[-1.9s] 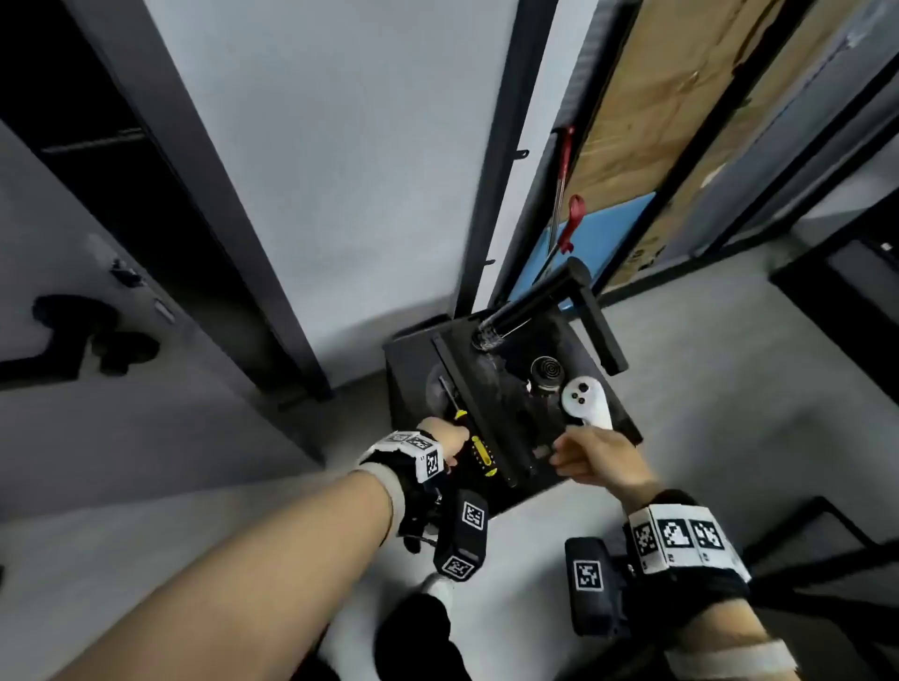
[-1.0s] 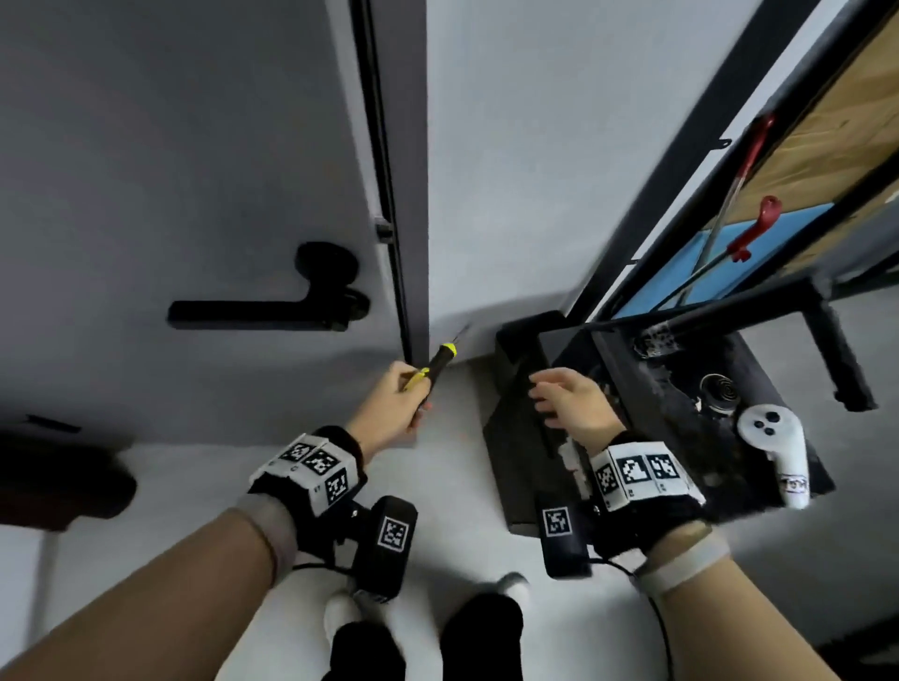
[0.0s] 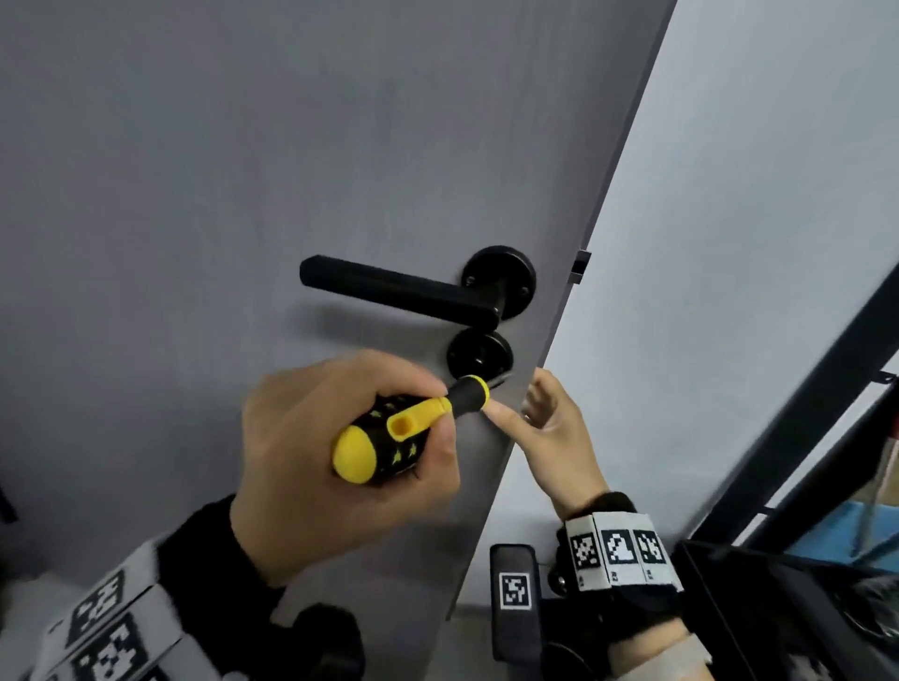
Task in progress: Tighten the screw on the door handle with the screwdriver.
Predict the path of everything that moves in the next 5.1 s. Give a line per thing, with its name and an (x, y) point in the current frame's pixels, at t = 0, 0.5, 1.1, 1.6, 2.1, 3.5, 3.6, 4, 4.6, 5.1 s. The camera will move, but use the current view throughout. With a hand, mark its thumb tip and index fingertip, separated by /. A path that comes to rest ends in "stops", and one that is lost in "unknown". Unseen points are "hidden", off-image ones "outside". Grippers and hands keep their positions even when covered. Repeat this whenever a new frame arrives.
yellow and black screwdriver: (426, 416) (376, 529) (411, 518) (382, 532) (393, 523) (400, 542) (394, 535) (401, 542) (401, 528) (404, 538)
left hand: (455, 413)/(448, 392) (391, 528)/(384, 511) (421, 508)/(415, 501) (385, 524)/(382, 510) (403, 516)/(399, 503) (420, 550)/(412, 518) (416, 538)/(408, 511) (420, 543)/(412, 521) (418, 527)/(410, 507) (422, 537)/(414, 516)
right hand: (487, 410)/(498, 379) (480, 392)/(491, 370) (480, 398)/(496, 368) (482, 394)/(497, 379) (484, 396)/(498, 378) (482, 397)/(498, 364) stops

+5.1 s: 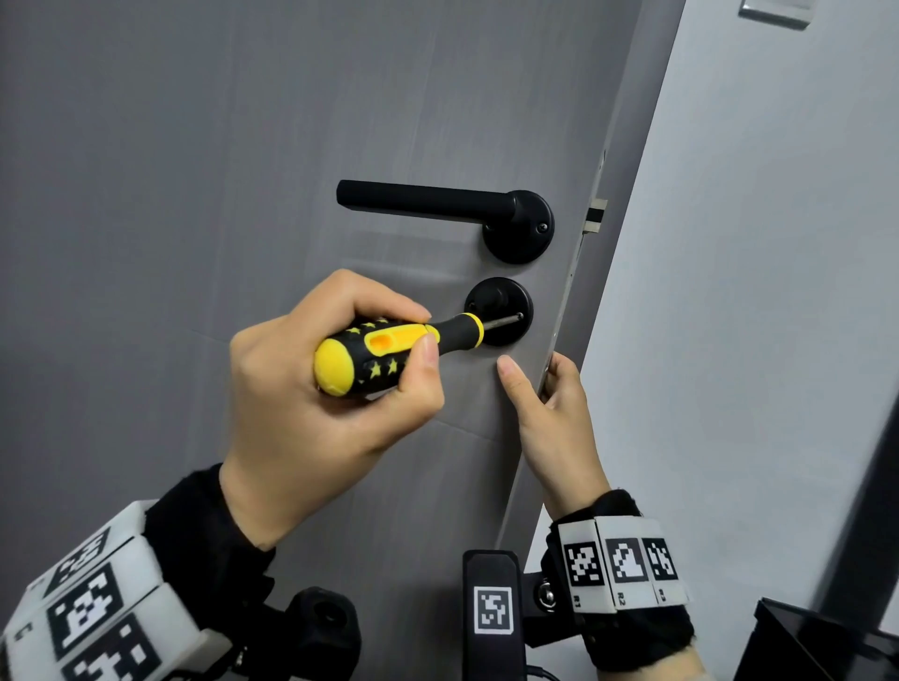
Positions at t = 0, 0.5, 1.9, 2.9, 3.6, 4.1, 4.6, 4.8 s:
yellow and black screwdriver: (416, 345) (417, 325) (436, 330) (427, 332) (424, 312) (433, 324) (433, 324) (443, 320)
left hand: (436, 324)/(429, 320) (437, 297)/(431, 309) (446, 276)/(419, 314) (446, 308)/(433, 297) (457, 315)/(432, 293) (461, 333)/(444, 295) (457, 335)/(450, 290) (501, 234)/(456, 300)

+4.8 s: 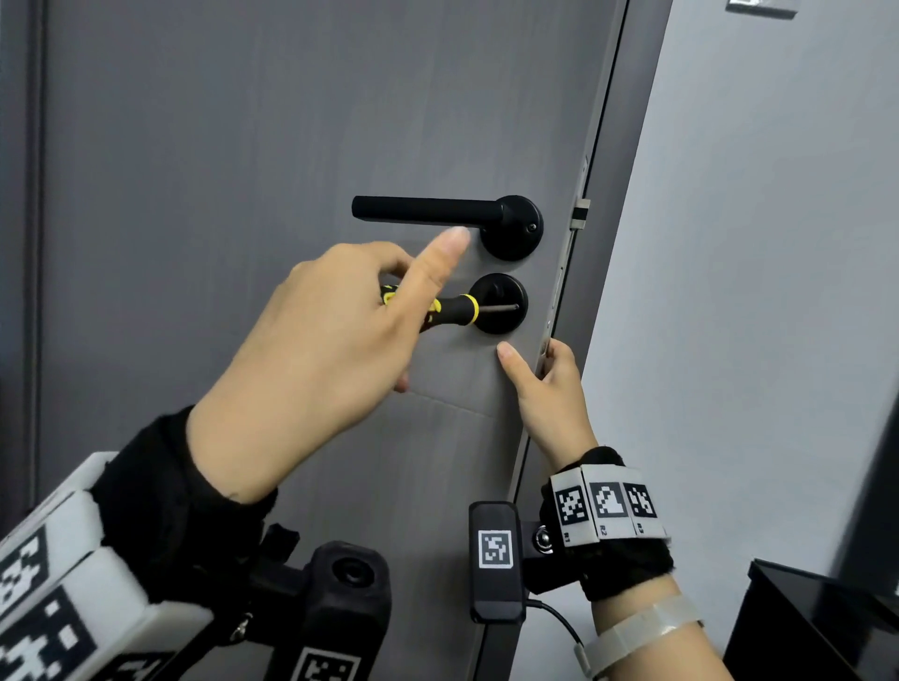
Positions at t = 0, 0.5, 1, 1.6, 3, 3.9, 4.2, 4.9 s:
yellow and black screwdriver: (438, 310) (435, 323) (438, 313) (445, 307) (461, 316) (458, 306) (443, 313) (440, 301)
left hand: (477, 240)/(451, 294) (447, 253)/(429, 308) (464, 232)/(443, 291) (448, 254)/(436, 274) (497, 259)/(450, 279) (452, 275)/(447, 271) (470, 323)/(468, 311) (437, 273)/(455, 290)

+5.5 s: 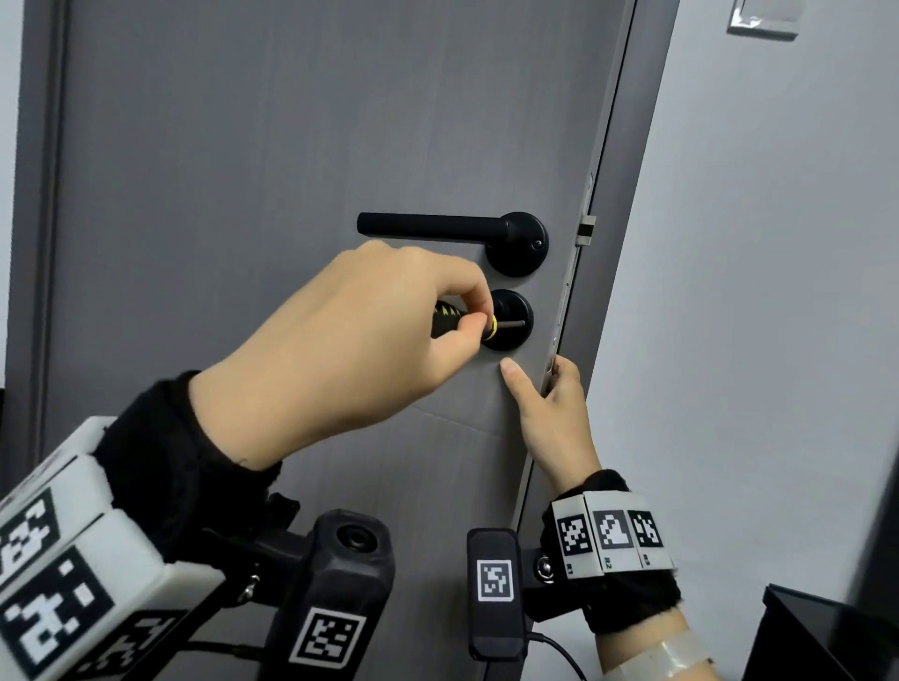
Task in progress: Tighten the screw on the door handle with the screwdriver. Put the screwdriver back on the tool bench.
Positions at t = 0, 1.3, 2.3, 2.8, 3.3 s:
yellow and black screwdriver: (452, 320) (444, 317) (575, 492) outside outside
left hand: (486, 315)/(488, 337) (468, 307)/(476, 337) (539, 521)/(571, 500) outside outside
right hand: (512, 359)/(531, 351) (511, 358)/(528, 357) (649, 436)/(626, 448) outside outside

